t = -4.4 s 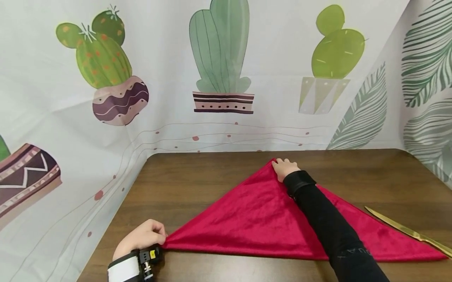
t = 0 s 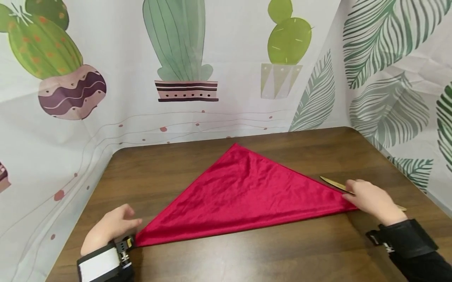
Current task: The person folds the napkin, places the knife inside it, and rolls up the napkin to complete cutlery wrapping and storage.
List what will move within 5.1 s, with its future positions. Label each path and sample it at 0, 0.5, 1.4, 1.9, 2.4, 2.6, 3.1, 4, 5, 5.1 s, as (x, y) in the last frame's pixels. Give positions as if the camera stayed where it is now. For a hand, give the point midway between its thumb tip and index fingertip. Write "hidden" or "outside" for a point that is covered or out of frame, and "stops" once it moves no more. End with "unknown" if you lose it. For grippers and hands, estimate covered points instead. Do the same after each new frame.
left hand: (138, 218) (235, 223) (216, 230) (155, 235) (161, 230) (206, 212) (238, 202) (208, 198) (218, 185) (211, 185)
right hand: (340, 196) (260, 216) (277, 221) (335, 210) (332, 200) (289, 199) (250, 201) (284, 184) (260, 179) (267, 178)

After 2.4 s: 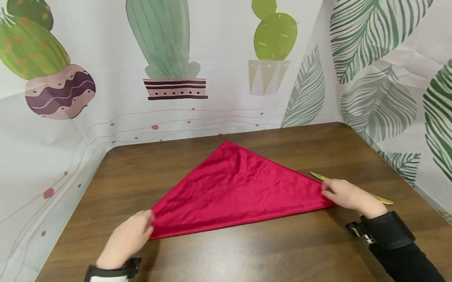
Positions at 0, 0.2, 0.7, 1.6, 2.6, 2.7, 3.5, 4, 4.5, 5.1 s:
left hand: (149, 226) (193, 209) (227, 198) (197, 195) (208, 182) (201, 182) (228, 177) (216, 178) (178, 209) (128, 241)
right hand: (318, 195) (276, 195) (239, 197) (273, 180) (250, 176) (257, 174) (229, 175) (244, 172) (283, 188) (338, 204)

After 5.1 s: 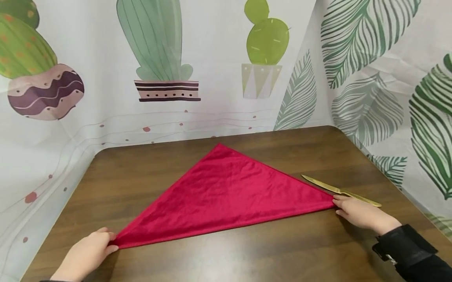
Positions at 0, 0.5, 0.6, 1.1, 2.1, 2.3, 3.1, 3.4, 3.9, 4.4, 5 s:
gold table knife: (340, 191) (340, 191) (340, 191) (340, 191) (342, 191) (340, 190) (288, 189) (253, 204) (229, 217) stops
left hand: (116, 247) (108, 246) (109, 245) (107, 243) (117, 238) (129, 231) (198, 228) (195, 227) (157, 214) (125, 226) (118, 231)
right hand: (329, 207) (334, 200) (334, 199) (333, 197) (355, 200) (354, 199) (304, 194) (273, 208) (249, 217) stops

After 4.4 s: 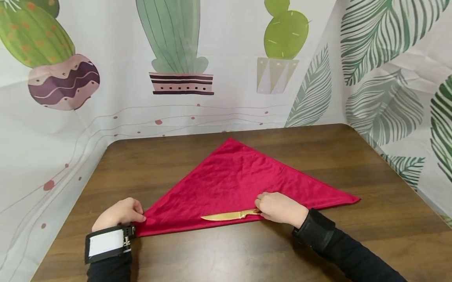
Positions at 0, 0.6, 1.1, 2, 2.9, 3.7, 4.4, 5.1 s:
red satin napkin: (237, 187) (237, 188) (237, 187) (245, 177) (247, 182) (247, 183) (249, 183) (251, 186)
gold table knife: (243, 214) (243, 214) (276, 202) stops
left hand: (140, 217) (133, 222) (154, 198) (223, 194) (214, 216) (215, 234) (217, 235) (209, 210)
right hand: (259, 213) (258, 213) (250, 200) (222, 204) (262, 200) (269, 209) (241, 226) (243, 229)

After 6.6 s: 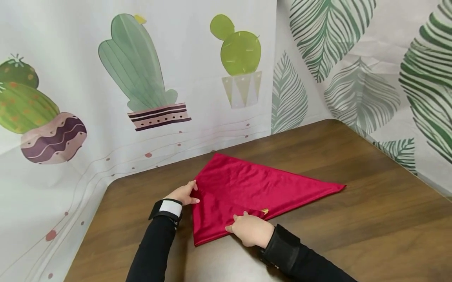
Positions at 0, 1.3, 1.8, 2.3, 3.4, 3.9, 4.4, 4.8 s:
red satin napkin: (239, 194) (230, 189) (231, 189) (230, 189) (212, 180) (215, 188) stops
left hand: (195, 195) (240, 233) (239, 235) (239, 236) (225, 194) (207, 203) (187, 225) (183, 232)
right hand: (230, 235) (261, 201) (326, 180) (317, 178) (226, 196) (236, 198) (249, 204) (254, 208)

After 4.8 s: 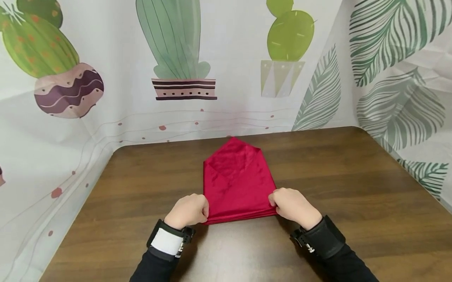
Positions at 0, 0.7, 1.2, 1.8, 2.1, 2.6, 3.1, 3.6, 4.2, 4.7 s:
red satin napkin: (237, 183) (237, 183) (238, 182) (238, 180) (238, 180) (238, 178) (237, 176) (238, 177) (237, 175) (236, 173)
left hand: (200, 218) (198, 211) (208, 216) (214, 216) (214, 212) (207, 207) (207, 203) (209, 208) (205, 203) (207, 198)
right hand: (275, 206) (269, 215) (266, 216) (263, 215) (263, 213) (265, 206) (262, 199) (265, 206) (265, 201) (261, 192)

